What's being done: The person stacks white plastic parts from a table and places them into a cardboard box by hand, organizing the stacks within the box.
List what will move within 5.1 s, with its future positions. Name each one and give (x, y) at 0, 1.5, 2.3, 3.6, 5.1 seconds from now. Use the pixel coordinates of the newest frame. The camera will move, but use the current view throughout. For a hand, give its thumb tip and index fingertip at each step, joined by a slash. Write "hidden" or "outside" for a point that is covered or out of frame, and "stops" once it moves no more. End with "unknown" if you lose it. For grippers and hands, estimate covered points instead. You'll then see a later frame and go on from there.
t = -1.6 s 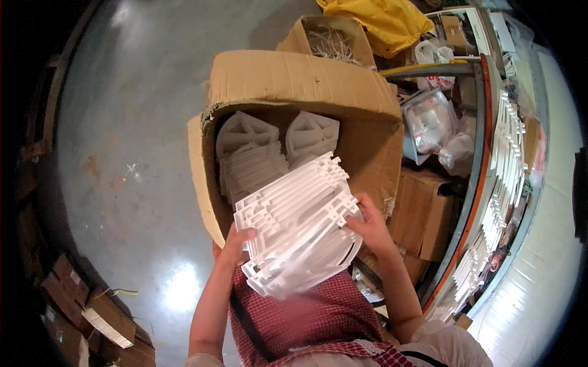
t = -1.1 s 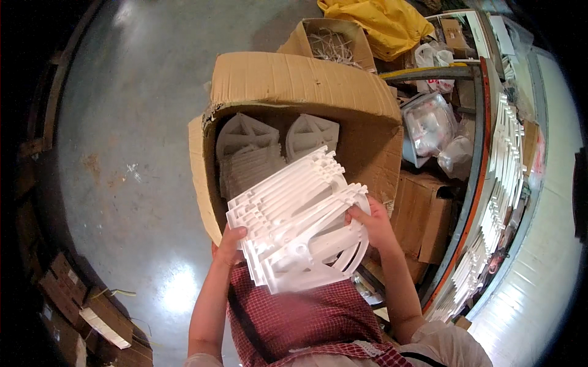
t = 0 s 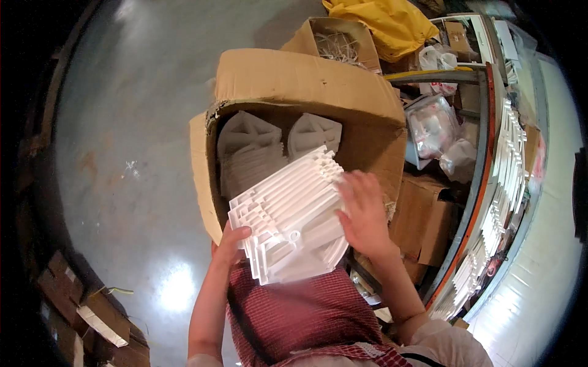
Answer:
stack of white plastic fan-shaped parts: (289, 217) (308, 220) (283, 134) (322, 145) (322, 145)
stack of white plastic fan-shaped parts: (510, 154) (510, 154) (510, 154) (510, 154) (498, 176)
left hand: (250, 230)/(253, 208) (257, 224)/(265, 212) (232, 151)/(228, 145) (259, 165)/(249, 140) (498, 144)/(484, 134)
right hand: (345, 209)/(340, 184) (347, 208)/(340, 191) (290, 132)/(291, 129) (314, 178)/(325, 166) (512, 214)/(502, 193)

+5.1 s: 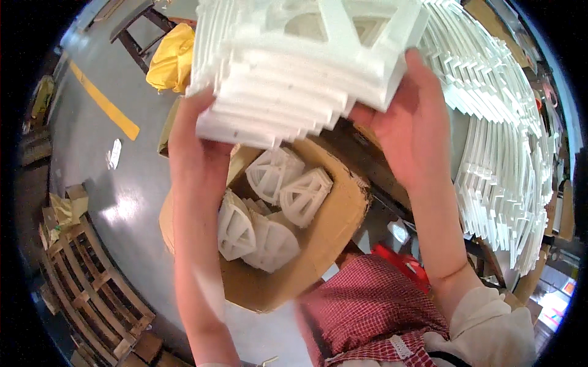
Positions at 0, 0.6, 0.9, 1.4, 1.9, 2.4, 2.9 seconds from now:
stack of white plastic fan-shaped parts: (303, 60) (262, 183) (280, 218) (306, 229) (306, 196) (306, 193) (301, 199)
left hand: (200, 89)/(214, 87) (233, 267)/(228, 243) (278, 283)/(271, 265) (285, 244)/(279, 230) (296, 201)/(270, 185) (308, 196)/(285, 177) (305, 203)/(284, 186)
right hand: (425, 49)/(367, 45) (367, 201)/(345, 172) (355, 230)/(337, 202) (351, 238)/(341, 220) (321, 223)/(319, 216) (324, 215)/(319, 204) (330, 213)/(336, 209)

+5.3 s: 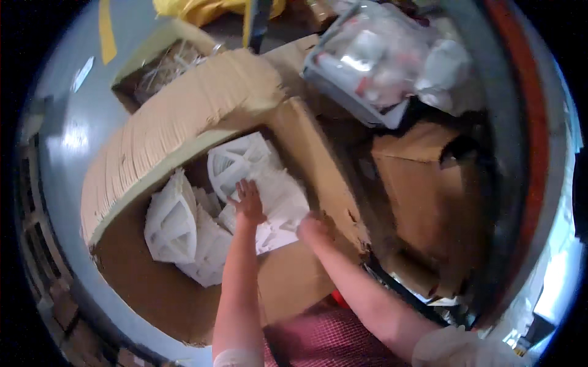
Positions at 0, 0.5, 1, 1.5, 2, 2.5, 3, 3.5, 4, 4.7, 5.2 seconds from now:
stack of white plastic fan-shaped parts: (274, 209) (267, 225) stops
stack of white plastic fan-shaped parts: (517, 291) (517, 291) (517, 291) (509, 302) (464, 351) (354, 363) (238, 212) (239, 195) (225, 194) (228, 186) (226, 185)
left hand: (265, 218)/(251, 181) (341, 310)/(336, 286) (450, 338)/(456, 308) (476, 353)/(463, 315) outside outside/(266, 355) (183, 241)/(207, 225) (257, 207)/(244, 199) (268, 202)/(255, 190) (234, 239)/(228, 221) (229, 220)/(229, 188)
right hand: (302, 219)/(316, 212) (368, 355)/(367, 338) (528, 290)/(545, 264) (518, 264)/(514, 242) (498, 316)/(491, 294) (443, 319)/(421, 298) (280, 193)/(270, 191) (270, 179)/(266, 181) (254, 175)/(252, 176) (254, 170)/(253, 165) (260, 164)/(259, 156)

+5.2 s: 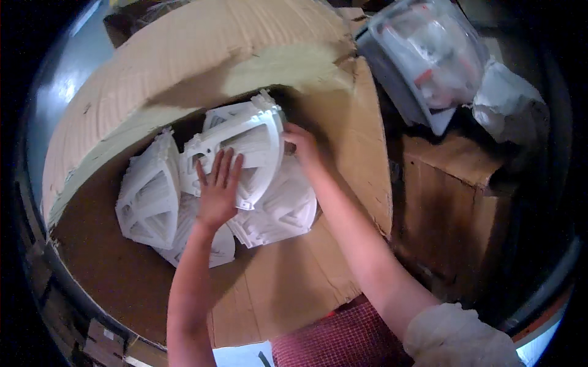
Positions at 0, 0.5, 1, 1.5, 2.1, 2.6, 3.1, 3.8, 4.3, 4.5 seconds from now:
stack of white plastic fan-shaped parts: (237, 154) (245, 151) (259, 139) (243, 141) (234, 141) (234, 146) stops
left hand: (230, 196)/(238, 158) (224, 195)/(235, 156) (243, 175)/(251, 142) (249, 169)/(252, 145) (245, 196)/(235, 146) (300, 344)/(287, 322) outside/(262, 359) unknown
right hand: (282, 136)/(280, 125) (274, 153)/(269, 137) (281, 157)/(284, 150) (269, 126)/(290, 123) (267, 137)/(290, 124) (341, 312)/(345, 291) outside (553, 252)/(538, 259) (559, 263)/(547, 251) (557, 259)/(550, 236)

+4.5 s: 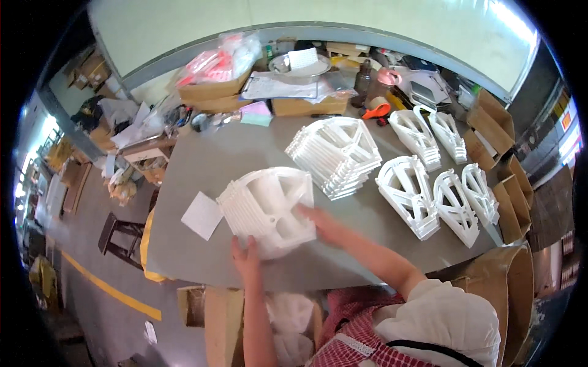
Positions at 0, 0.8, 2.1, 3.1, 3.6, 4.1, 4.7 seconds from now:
stack of white plastic fan-shaped parts: (268, 211) (287, 269) (293, 275) (294, 266) (300, 268) (299, 248) (314, 248)
left hand: (247, 241)/(235, 238) (284, 318)/(281, 307) (310, 312)/(275, 314) (312, 308)/(279, 313) (317, 316)/(287, 318) (313, 297)/(281, 300) (314, 342)/(314, 345)
right hand: (297, 206)/(288, 212) (348, 209)/(342, 202) (345, 222)/(343, 217) (355, 266)/(341, 262) (339, 275)/(319, 271) (344, 274)/(320, 274) (315, 338)/(306, 326)

